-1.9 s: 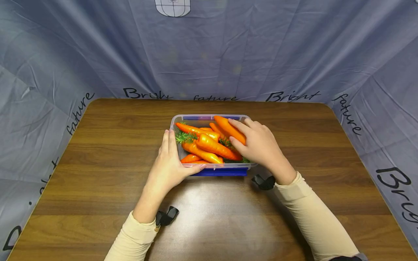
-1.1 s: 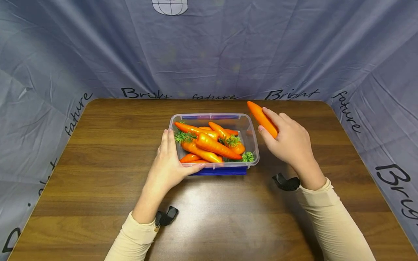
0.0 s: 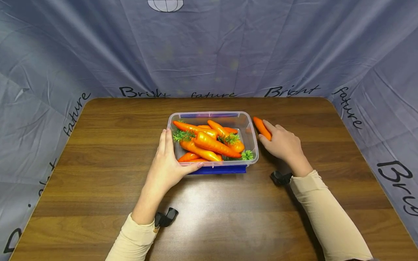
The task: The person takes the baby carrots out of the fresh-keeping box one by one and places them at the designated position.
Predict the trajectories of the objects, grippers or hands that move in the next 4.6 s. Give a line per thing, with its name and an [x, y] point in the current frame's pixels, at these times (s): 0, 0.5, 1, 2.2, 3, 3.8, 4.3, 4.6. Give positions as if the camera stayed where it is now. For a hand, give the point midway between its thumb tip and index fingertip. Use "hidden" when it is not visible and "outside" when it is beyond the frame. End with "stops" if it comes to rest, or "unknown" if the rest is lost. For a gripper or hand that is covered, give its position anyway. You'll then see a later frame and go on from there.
orange carrot with green top: [216, 146] [216, 146] [216, 146] [216, 146] [213, 143] [213, 141] [236, 131] [268, 124]
right hand: [266, 127] [265, 125] [266, 124] [216, 136] [211, 142] [211, 138] [234, 125] [266, 115]

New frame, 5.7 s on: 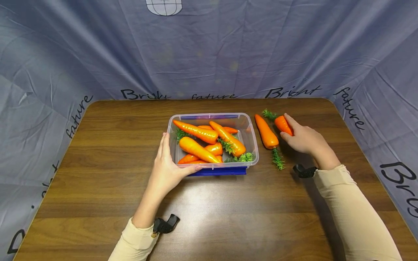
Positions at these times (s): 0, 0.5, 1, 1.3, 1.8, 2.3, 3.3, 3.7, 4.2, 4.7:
right hand: [287, 122] [285, 124] [284, 122] [285, 122] [286, 121] [288, 120] [233, 129] [229, 136] [227, 140] [226, 135]

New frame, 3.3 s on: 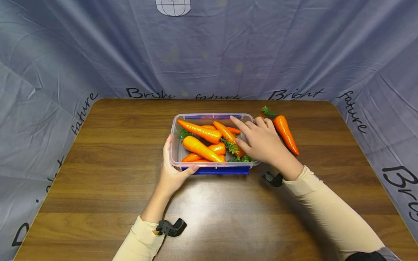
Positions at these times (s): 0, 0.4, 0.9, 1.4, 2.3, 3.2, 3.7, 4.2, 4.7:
orange carrot with green top: [229, 137] [229, 137] [227, 137] [227, 135] [255, 124] [312, 136] [310, 138] [307, 137] [306, 135]
right hand: [237, 129] [232, 136] [230, 140] [230, 135] [254, 119] [310, 131] [309, 133] [306, 131] [307, 126]

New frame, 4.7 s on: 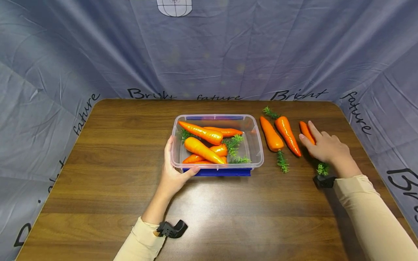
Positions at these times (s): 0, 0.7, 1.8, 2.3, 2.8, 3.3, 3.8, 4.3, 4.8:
orange carrot with green top: [203, 133] [203, 133] [203, 133] [201, 132] [204, 136] [210, 137] [216, 132] [245, 128] [285, 130]
right hand: [310, 127] [249, 116] [214, 136] [212, 137] [214, 138] [215, 139] [217, 133] [245, 129] [285, 128]

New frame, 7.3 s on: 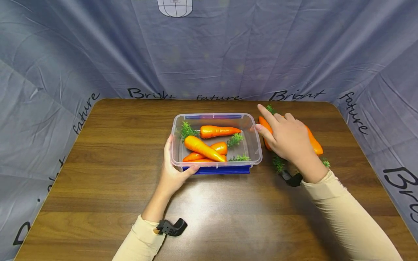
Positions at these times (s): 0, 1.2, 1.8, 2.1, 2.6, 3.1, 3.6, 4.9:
yellow-orange carrot with green top: [203, 149] [203, 149] [200, 147] [200, 145] [203, 144] [209, 142] [221, 137] [279, 173]
right hand: [261, 116] [203, 140] [197, 145] [199, 143] [201, 140] [207, 138] [218, 132] [281, 166]

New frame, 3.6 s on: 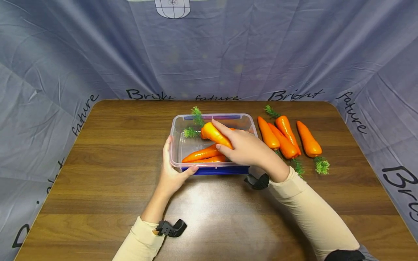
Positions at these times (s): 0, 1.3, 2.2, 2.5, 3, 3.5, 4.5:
yellow-orange carrot with green top: [220, 138] [279, 173] [275, 174] stops
right hand: [217, 133] [280, 166] [278, 168] [278, 168] [277, 168] [279, 166] [225, 140]

